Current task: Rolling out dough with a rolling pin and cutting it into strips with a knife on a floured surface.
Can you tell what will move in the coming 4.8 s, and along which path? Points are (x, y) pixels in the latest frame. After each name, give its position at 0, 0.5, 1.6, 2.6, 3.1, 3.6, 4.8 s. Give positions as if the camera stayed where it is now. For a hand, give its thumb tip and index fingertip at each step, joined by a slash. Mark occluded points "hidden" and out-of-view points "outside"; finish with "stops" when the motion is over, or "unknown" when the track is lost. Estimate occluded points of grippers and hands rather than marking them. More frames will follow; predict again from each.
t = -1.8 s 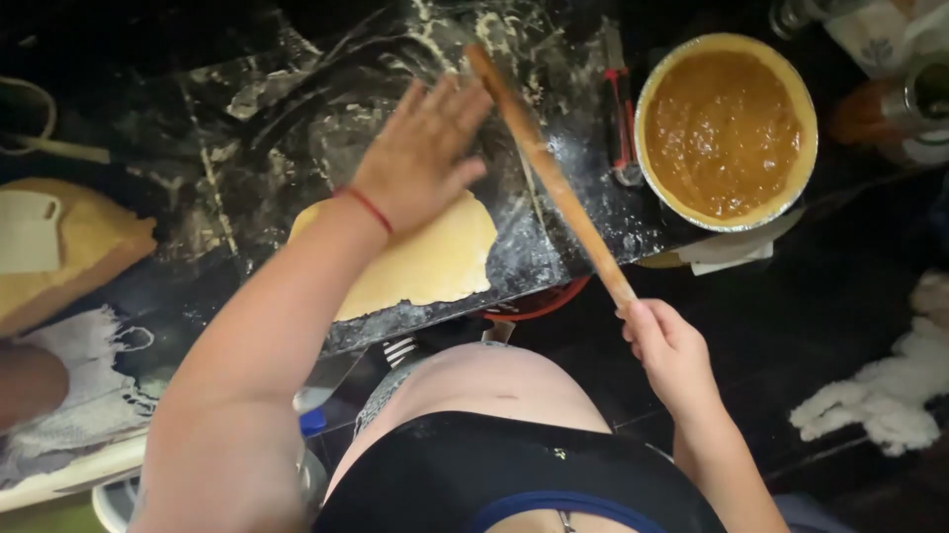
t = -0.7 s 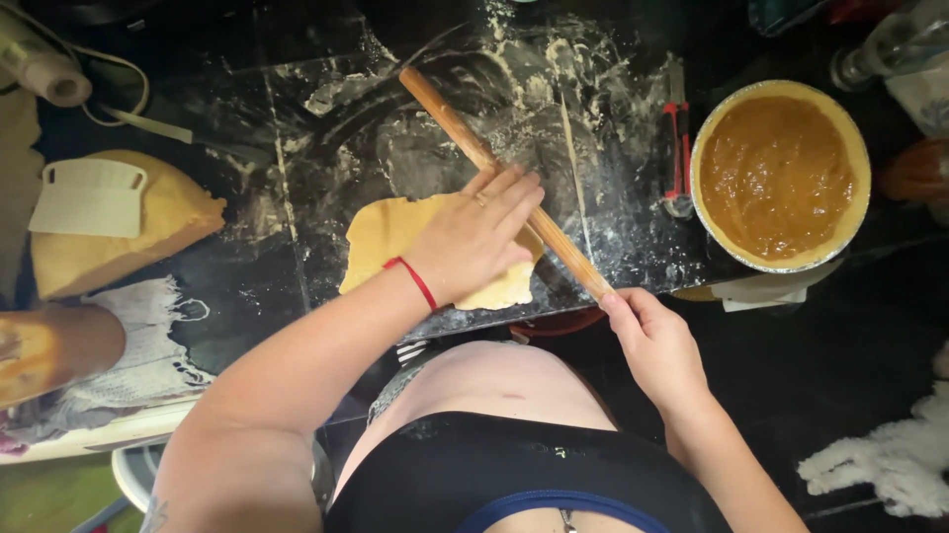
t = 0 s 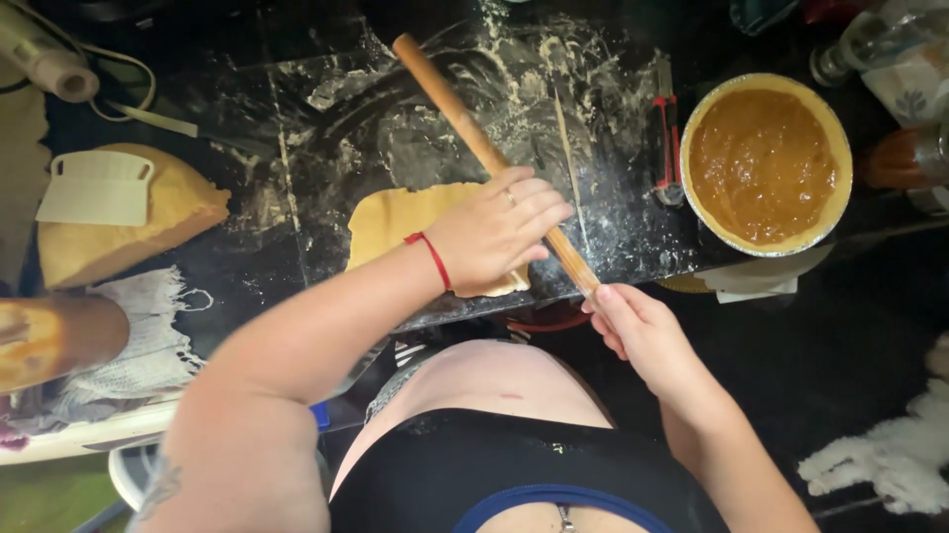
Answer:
wooden rolling pin: (501, 169) (503, 180) (537, 171) (518, 173) (511, 151) (418, 112) (463, 143)
flat sheet of yellow dough: (427, 234) (427, 234) (427, 234) (427, 234) (439, 240) (442, 245) (446, 222)
left hand: (557, 257)/(567, 209) (536, 210)/(523, 164) (521, 183)/(492, 108) (413, 166)/(384, 109) (383, 240)/(371, 197) (382, 232)/(399, 209) (375, 271)/(391, 263)
right hand: (603, 288)/(585, 311) (603, 290)/(586, 313) (616, 290)/(597, 311) (615, 288)/(606, 294) (564, 256)/(584, 261) (499, 224)/(513, 192) (535, 250)/(549, 224)

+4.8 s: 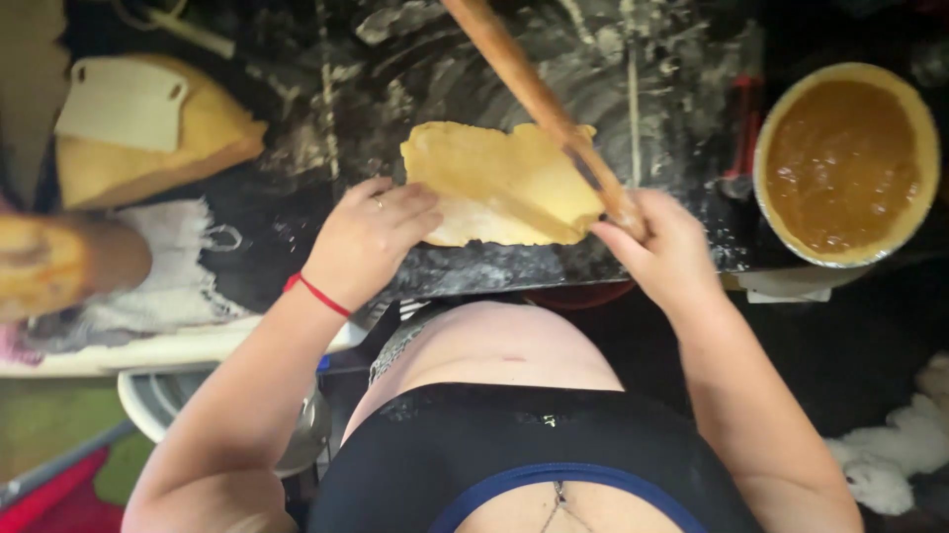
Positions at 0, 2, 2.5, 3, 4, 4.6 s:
wooden rolling pin: (534, 98) (497, 188) (501, 204) (491, 133) (492, 102) (504, 199)
left hand: (423, 228)/(438, 221) (400, 117)/(370, 65) (410, 180)/(385, 129) (410, 21)/outside (366, 14)/outside (396, 177)/(376, 124)
right hand: (594, 226)/(613, 200) (634, 99)/(655, 96) (634, 176)/(633, 146) unknown

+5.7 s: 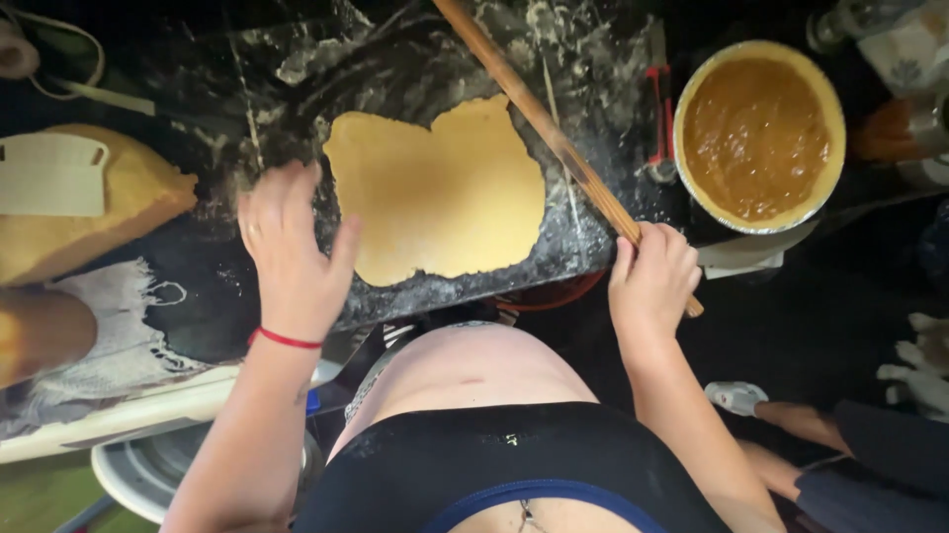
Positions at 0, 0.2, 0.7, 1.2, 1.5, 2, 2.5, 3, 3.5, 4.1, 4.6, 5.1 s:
wooden rolling pin: (560, 145) (569, 135) (577, 126) stops
flat sheet of yellow dough: (436, 195) (436, 195) (436, 195) (436, 195) (436, 195) (436, 195) (436, 195) (426, 199) (430, 206) (396, 150) (409, 148) (418, 176)
left hand: (360, 216)/(316, 167) (356, 260)/(309, 217) (368, 284)/(302, 229) (361, 288)/(297, 231) (362, 292)/(302, 240) (363, 309)/(300, 239) (340, 287)/(293, 226) (372, 182)/(329, 128) (345, 163)/(355, 124) (290, 124)/(332, 100) (353, 220)/(363, 218) (392, 312)/(376, 260)
right hand: (622, 242)/(641, 228) (623, 208)/(634, 180) unknown

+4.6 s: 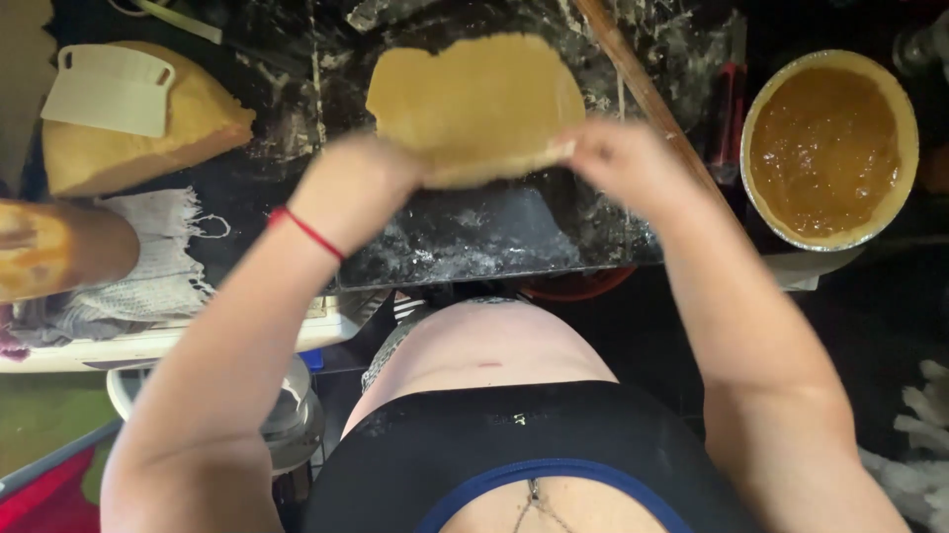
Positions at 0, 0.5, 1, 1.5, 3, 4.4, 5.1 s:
flat sheet of yellow dough: (474, 111) (478, 142) (478, 142) (478, 142) (478, 142) (481, 146) (466, 121)
left hand: (408, 175)/(418, 175) (440, 271)/(431, 217) (343, 199)/(302, 140) (347, 197)/(304, 145) (318, 201)/(299, 154) (412, 118)/(394, 66) (403, 167)/(401, 160)
right hand: (571, 164)/(575, 172) (604, 161)/(582, 147) outside (530, 24)/(517, 20) (387, 287)/(403, 199) (551, 162)/(595, 116) (532, 8)/(510, 8)

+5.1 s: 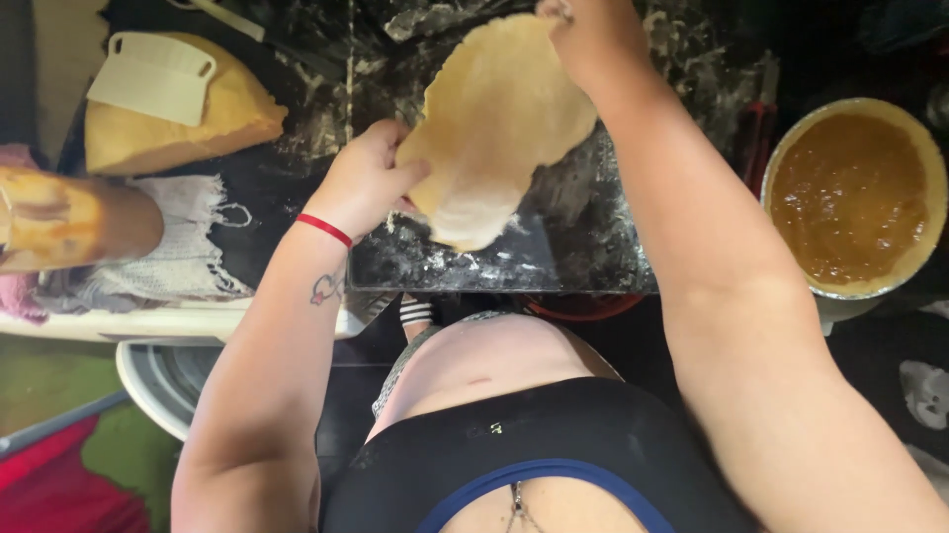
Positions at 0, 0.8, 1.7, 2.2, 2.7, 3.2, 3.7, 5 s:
wooden rolling pin: (687, 147) (687, 147) (692, 175) (494, 242) (491, 245) (490, 239) (498, 228) (654, 163)
flat sheet of yellow dough: (489, 126) (467, 147) (478, 158) (478, 158) (478, 158) (478, 158) (478, 158) (486, 149)
left hand: (423, 164)/(421, 158) (410, 209)/(396, 199) (446, 303)/(438, 258) (408, 249)/(397, 210) (400, 259)/(393, 213) (403, 260)/(383, 195) (392, 229)/(378, 181) (471, 70)/(458, 15)
right hand: (565, 20)/(544, 19) (494, 250)/(496, 241) (687, 179)/(698, 157) (554, 246)/(545, 231) (591, 235)/(604, 222) (577, 236)/(597, 178) (586, 206)/(601, 160) (672, 231)/(691, 227)

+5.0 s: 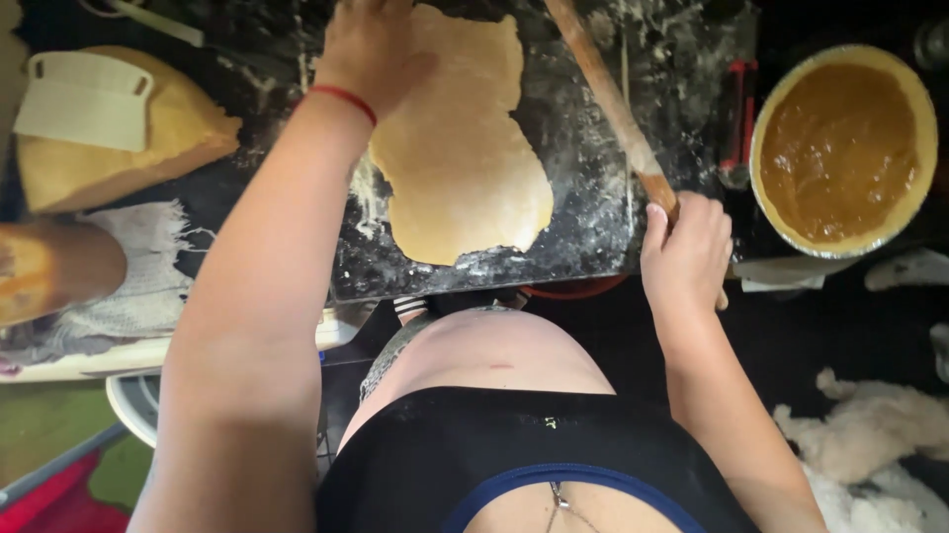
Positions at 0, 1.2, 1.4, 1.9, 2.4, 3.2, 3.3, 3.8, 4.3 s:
wooden rolling pin: (632, 139) (620, 140) (623, 131) (508, 215) (484, 219) (490, 247) (490, 239) (487, 160) (485, 175)
flat sheet of yellow dough: (457, 139) (468, 159) stops
left hand: (431, 57)/outside (359, 214)/(364, 175) (423, 281)/(389, 201) (349, 241)/(317, 183) (348, 234)/(338, 185) (361, 299)/(344, 246) (360, 281)/(343, 227) (374, 113)/(342, 50) (382, 168)/(342, 105)
right hand: (656, 209)/(675, 202) (626, 129)/(651, 92) (640, 198)/(662, 169) (587, 234)/(589, 210) (569, 209)/(596, 152) (580, 287)/(604, 228) (580, 273)/(604, 212) (595, 135)/(616, 87) (580, 178)/(609, 125)

